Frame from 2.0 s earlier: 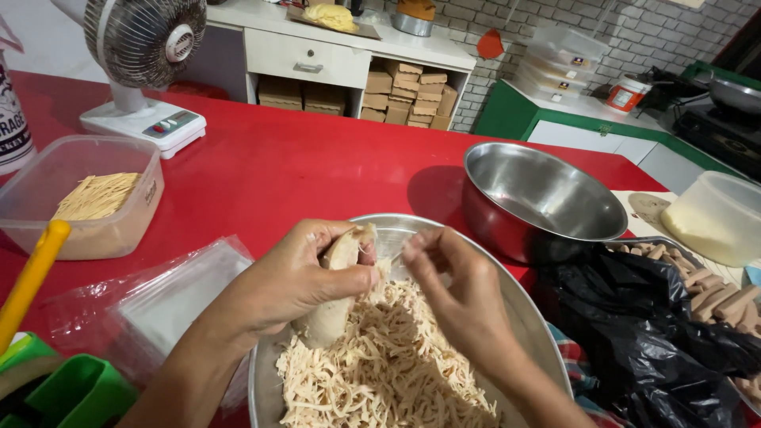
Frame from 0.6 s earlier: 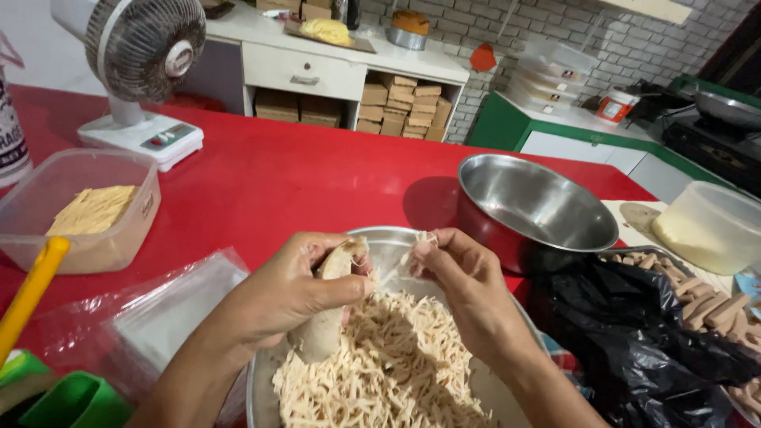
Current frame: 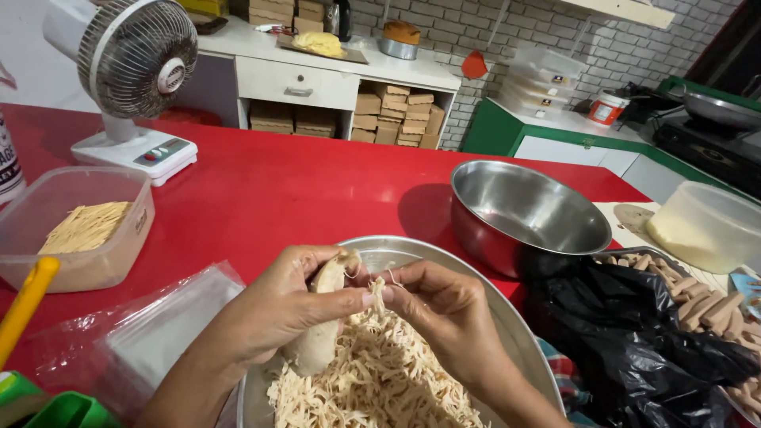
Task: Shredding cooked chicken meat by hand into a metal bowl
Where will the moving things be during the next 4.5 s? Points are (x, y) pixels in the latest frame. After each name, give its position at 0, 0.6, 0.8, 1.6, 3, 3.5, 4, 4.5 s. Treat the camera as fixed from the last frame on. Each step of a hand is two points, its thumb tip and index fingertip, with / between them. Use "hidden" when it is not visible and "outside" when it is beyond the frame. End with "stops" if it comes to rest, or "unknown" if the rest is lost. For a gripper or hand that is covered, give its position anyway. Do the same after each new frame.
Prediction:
cooked chicken breast piece: (321, 315) (323, 314) (325, 313) (325, 315) (336, 329) (368, 324) (351, 337) (355, 354)
left hand: (374, 299)/(375, 282) (373, 298)/(368, 288) (373, 300)/(367, 294) (369, 299)/(362, 298) (384, 319)/(365, 286) (381, 330)/(386, 294) (384, 319)/(385, 278) (366, 351)/(391, 261)
right hand: (384, 298)/(373, 281) (406, 271)/(393, 278) (381, 297)/(387, 300) (407, 271)/(407, 283) (377, 304)/(390, 278) (410, 271)/(412, 263) (383, 306)/(383, 304) (364, 323)/(379, 323)

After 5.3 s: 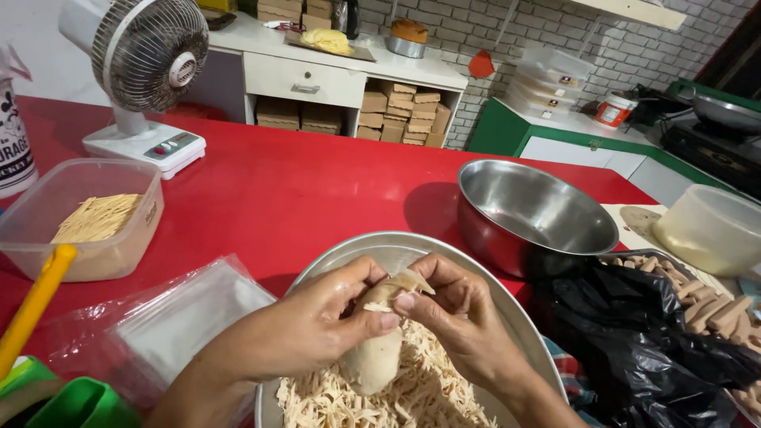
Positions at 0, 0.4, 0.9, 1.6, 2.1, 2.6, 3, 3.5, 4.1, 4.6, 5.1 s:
cooked chicken breast piece: (376, 335) (360, 309) (323, 325) (322, 327) (322, 328) (319, 324) (319, 326) (321, 329) stops
left hand: (396, 314)/(389, 310) (380, 282)/(391, 253) (391, 297)/(382, 300) (383, 295)/(373, 301) (396, 297)/(382, 291) (384, 293)/(380, 291) (381, 300)/(377, 298) (391, 300)/(371, 309) (386, 292)/(377, 293) (382, 292)/(376, 294) (384, 263)/(370, 270)
right hand: (398, 298)/(401, 292) (423, 274)/(428, 274) (401, 290)/(393, 274) (414, 274)/(431, 252) (398, 299)/(424, 267) (436, 261)/(431, 250) (403, 288)/(406, 287) (386, 301)/(408, 285) (395, 291)/(397, 293) (403, 293)/(408, 291) (373, 312)/(389, 288)

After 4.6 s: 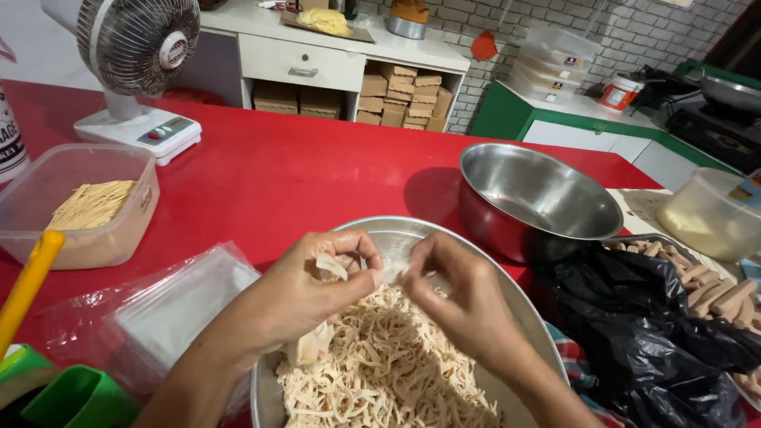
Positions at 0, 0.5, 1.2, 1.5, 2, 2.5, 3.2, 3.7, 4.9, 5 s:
cooked chicken breast piece: (316, 315) (317, 319) (381, 320) (385, 312) (373, 312) (365, 310) (326, 299) (331, 303) stops
left hand: (382, 278)/(376, 279) (384, 247)/(369, 255) (385, 305)/(415, 250) (396, 311)/(389, 296) (406, 288)/(380, 296) (370, 307)/(374, 289) (392, 268)/(374, 257) (384, 288)/(369, 284) (396, 281)/(379, 280) (389, 286)/(377, 285)
right hand: (404, 278)/(408, 276) (373, 298)/(389, 273) (408, 264)/(399, 265) (418, 255)/(415, 245) (389, 288)/(405, 290) (399, 286)/(409, 291) (399, 273)/(419, 245) (396, 284)/(427, 261) (396, 281)/(412, 258) (391, 289)/(411, 264)

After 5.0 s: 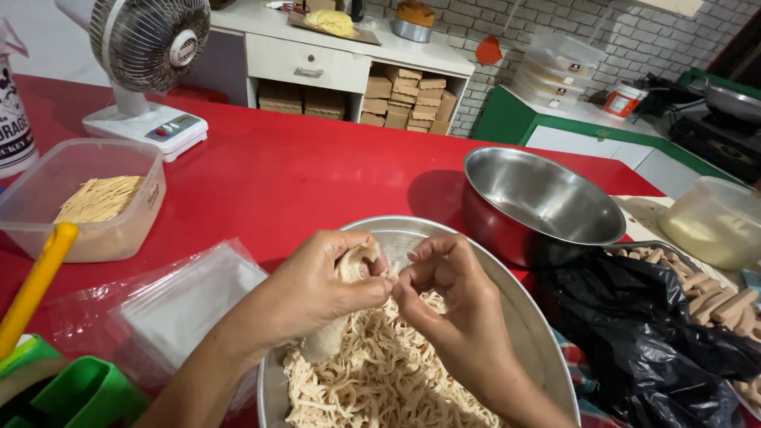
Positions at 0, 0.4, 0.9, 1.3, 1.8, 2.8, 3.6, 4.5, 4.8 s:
cooked chicken breast piece: (338, 302) (335, 301) (332, 315) (331, 338) (379, 288) (384, 297) (369, 284) (353, 294) (347, 295)
left hand: (394, 286)/(382, 285) (391, 282)/(387, 278) (381, 235)/(375, 259) (398, 252)/(397, 269) (402, 307)/(385, 283) (408, 310)/(368, 292) (388, 273)/(382, 195) (407, 274)/(393, 282) (392, 281)/(379, 276)
right hand: (396, 289)/(416, 265) (450, 249)/(423, 250) (398, 272)/(394, 278) (381, 290)/(383, 296) (418, 257)/(420, 256) (401, 282)/(407, 294) (420, 263)/(426, 261) (409, 277)/(435, 257) (410, 274)/(438, 265)

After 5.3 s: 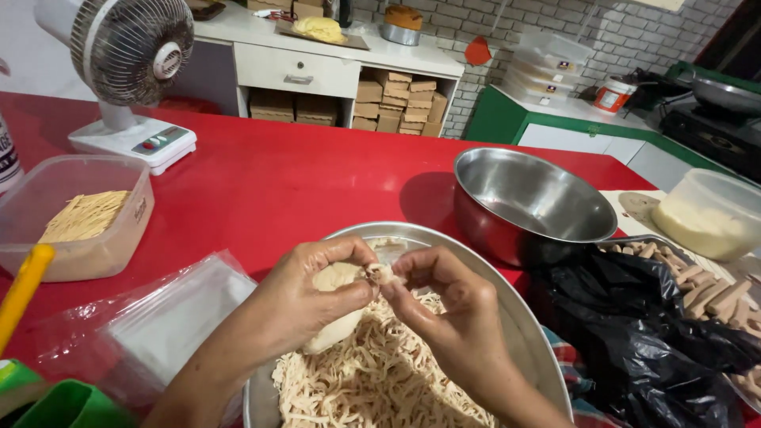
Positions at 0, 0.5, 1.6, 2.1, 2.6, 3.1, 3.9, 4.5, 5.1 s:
cooked chicken breast piece: (334, 304) (335, 305) (332, 303) (336, 313) (342, 303) (337, 312) (343, 323) (335, 311) (332, 306)
left hand: (376, 283)/(373, 286) (385, 279)/(378, 285) (384, 277)/(367, 283) (381, 294)/(371, 299) (390, 297)/(374, 291) (384, 287)/(371, 301) (395, 325)/(366, 336) (392, 293)/(374, 290) (380, 281)/(372, 284)
right hand: (387, 288)/(394, 274) (430, 250)/(415, 253) (414, 257)/(418, 242) (422, 277)/(427, 255) (415, 286)/(407, 249) (414, 271)/(422, 264) (424, 267)/(444, 242) (397, 290)/(425, 249) (452, 247)/(434, 245)

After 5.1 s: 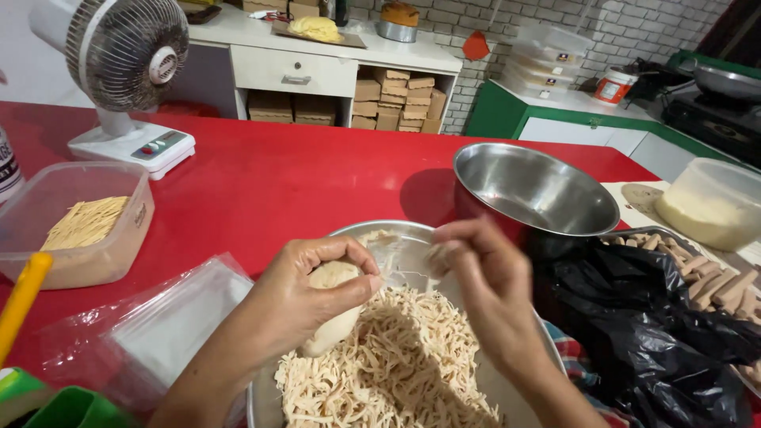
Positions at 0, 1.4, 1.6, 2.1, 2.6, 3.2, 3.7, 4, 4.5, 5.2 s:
cooked chicken breast piece: (332, 306) (354, 298) (339, 294) (335, 306) (332, 308) stops
left hand: (379, 280)/(371, 283) (354, 319)/(393, 259) (342, 284)/(375, 255) (387, 286)/(368, 293) (379, 283)/(359, 294) (382, 282)/(363, 293) (381, 305)/(368, 303) (383, 278)/(370, 293) (385, 286)/(367, 299) (379, 284)/(368, 303)
right hand: (450, 244)/(433, 242) (405, 281)/(409, 277) (417, 259)/(422, 265) (388, 288)/(386, 287) (421, 254)/(426, 270) (406, 270)/(416, 271) (403, 291)/(424, 275) (436, 251)/(430, 249) (411, 275)/(410, 278) (410, 273)/(412, 277)

